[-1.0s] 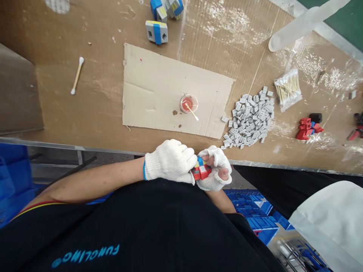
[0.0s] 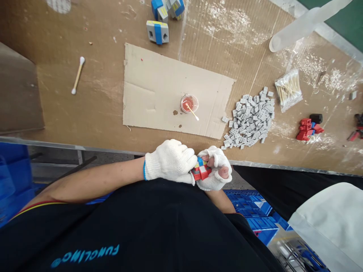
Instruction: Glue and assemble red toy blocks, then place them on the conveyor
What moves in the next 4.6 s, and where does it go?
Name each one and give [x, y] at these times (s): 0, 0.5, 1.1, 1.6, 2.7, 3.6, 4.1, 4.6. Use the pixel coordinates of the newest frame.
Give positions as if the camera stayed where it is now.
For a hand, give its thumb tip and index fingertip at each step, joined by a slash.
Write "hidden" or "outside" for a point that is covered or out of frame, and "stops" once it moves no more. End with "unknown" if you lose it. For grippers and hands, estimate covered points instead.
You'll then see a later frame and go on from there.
red toy block with blue and grey top: [201, 169] [201, 169] [200, 169] [200, 170] [200, 170] [215, 200] [203, 208] hidden
left hand: [201, 173]/[183, 165] [201, 174]/[183, 165] [201, 174]/[183, 165] [201, 174]/[184, 164] [201, 174]/[182, 165] [216, 200]/[203, 184] [199, 183]/[215, 173] [200, 183]/[200, 182]

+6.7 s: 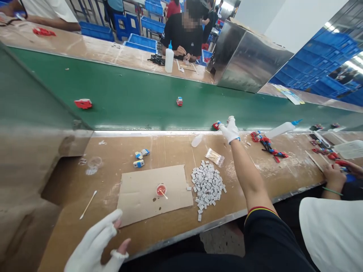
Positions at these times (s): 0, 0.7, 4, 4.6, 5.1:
red toy block with blue and grey top: [217, 125] [222, 141] stops
red toy block with blue windows: hidden hidden outside [137, 180] [143, 181]
left hand: [118, 232]/[121, 214] [138, 168]/[139, 158] outside [145, 184]/[140, 179] [148, 185]/[146, 180]
right hand: [219, 125]/[226, 118] [175, 189]/[176, 188] [171, 199]/[172, 197] [163, 189]/[164, 198] [164, 187]/[169, 192]

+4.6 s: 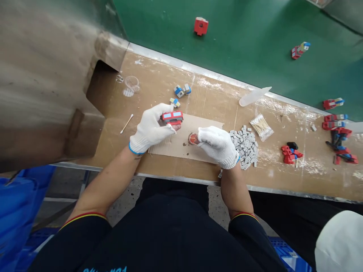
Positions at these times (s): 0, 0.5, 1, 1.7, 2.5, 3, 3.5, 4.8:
red toy block with blue windows: [172, 118] [177, 122] [175, 122] [175, 122] [181, 134] [184, 141] stops
cotton swab for glue: [196, 141] [196, 138] [197, 139] [198, 137] [208, 139] [195, 145] hidden [197, 145]
left hand: [179, 125]/[175, 118] [182, 128]/[179, 122] [182, 129]/[179, 122] [182, 128]/[176, 122] [185, 139]/[179, 132] [191, 147]/[182, 138] [193, 146]/[183, 136] [191, 149]/[184, 139]
right hand: [197, 137]/[196, 146] [197, 136]/[200, 142] [195, 137]/[200, 144] [199, 135]/[203, 142] [218, 136]/[216, 141] [184, 144]/[189, 149] unknown

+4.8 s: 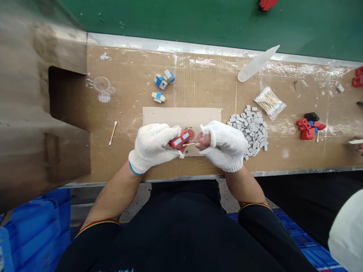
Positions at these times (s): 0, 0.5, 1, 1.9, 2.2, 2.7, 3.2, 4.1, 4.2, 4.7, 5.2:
red toy block with blue windows: [180, 141] [180, 141] [180, 139] [154, 131] [162, 130] [159, 116] [188, 164] [191, 167] [192, 167] [191, 170] [189, 179]
cotton swab for glue: [191, 144] [191, 144] [198, 141] [196, 135] stops
small grey plastic tile: hidden hidden hidden hidden hidden hidden hidden [195, 178] [195, 177] [195, 178] [192, 186]
left hand: [188, 146]/[178, 136] [188, 146]/[180, 136] [187, 144]/[178, 135] [162, 130]/[157, 132] [171, 133]/[162, 133] [165, 123]/[164, 107] [191, 172]/[194, 157] [194, 183]/[195, 172] [194, 182]/[196, 172] [192, 182]/[197, 175] [191, 191]/[190, 171]
right hand: [187, 144]/[190, 146] [188, 147]/[189, 147] [199, 140]/[206, 145] [277, 121]/[266, 125] [237, 115]/[235, 118] [246, 114]/[239, 117] [209, 184]/[214, 192] [193, 180]/[201, 179] [191, 178]/[201, 180] [188, 178]/[200, 180] [189, 186]/[193, 174]

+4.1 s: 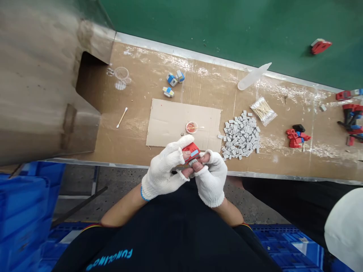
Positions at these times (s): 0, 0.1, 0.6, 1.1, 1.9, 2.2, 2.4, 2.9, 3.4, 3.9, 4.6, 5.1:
red toy block with blue windows: [191, 152] [191, 152] [190, 154] [187, 162] [186, 165] [183, 164] [184, 166] [185, 169] [186, 169] [187, 172] [185, 172] [189, 174]
small grey plastic tile: [193, 162] [193, 162] [192, 163] [189, 168] [188, 170] [187, 166] [189, 167] hidden hidden hidden hidden hidden
left hand: [191, 169]/[194, 153] [190, 168]/[195, 154] [189, 168]/[196, 155] [187, 173]/[190, 151] [190, 173]/[195, 154] [193, 172]/[189, 159] [193, 172]/[188, 157] [197, 173]/[186, 167] [198, 171]/[183, 172] [199, 176]/[182, 174] [193, 176]/[185, 175] [183, 176]/[176, 183]
right hand: [191, 160]/[198, 165] [190, 159]/[197, 167] [187, 160]/[196, 166] [186, 167]/[191, 159] [188, 169]/[188, 163] [182, 170]/[186, 170] [184, 169]/[187, 170] [184, 171]/[187, 172] [184, 173]/[187, 172] [182, 176]/[187, 175] [179, 177]/[188, 172] [180, 186]/[188, 167]

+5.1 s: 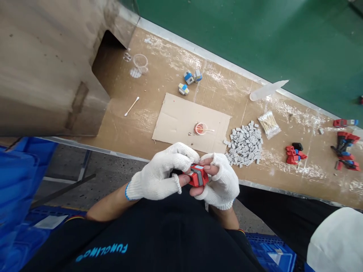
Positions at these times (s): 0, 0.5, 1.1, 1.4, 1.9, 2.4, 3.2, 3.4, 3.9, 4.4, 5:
red toy block with blue windows: [198, 175] [200, 179] [199, 178] [200, 178] [201, 179] [201, 178] [200, 176] [200, 177] [197, 174] [187, 166] [185, 110]
left hand: [191, 176]/[183, 181] [192, 175]/[188, 181] [187, 170]/[190, 179] [190, 171]/[190, 181] [188, 168]/[192, 180] [186, 167]/[189, 180] [187, 170]/[184, 179] [188, 170]/[186, 181] [184, 167]/[183, 176] [188, 176]/[182, 168] [185, 117]/[183, 111]
right hand: [186, 185]/[199, 168] [191, 196]/[200, 166] [189, 185]/[199, 166] [192, 189]/[200, 166] [192, 190]/[202, 166] [191, 188]/[202, 167] [192, 187]/[203, 167] [191, 186]/[203, 167] [192, 186]/[200, 165] [190, 181]/[194, 155] [214, 133]/[214, 130]

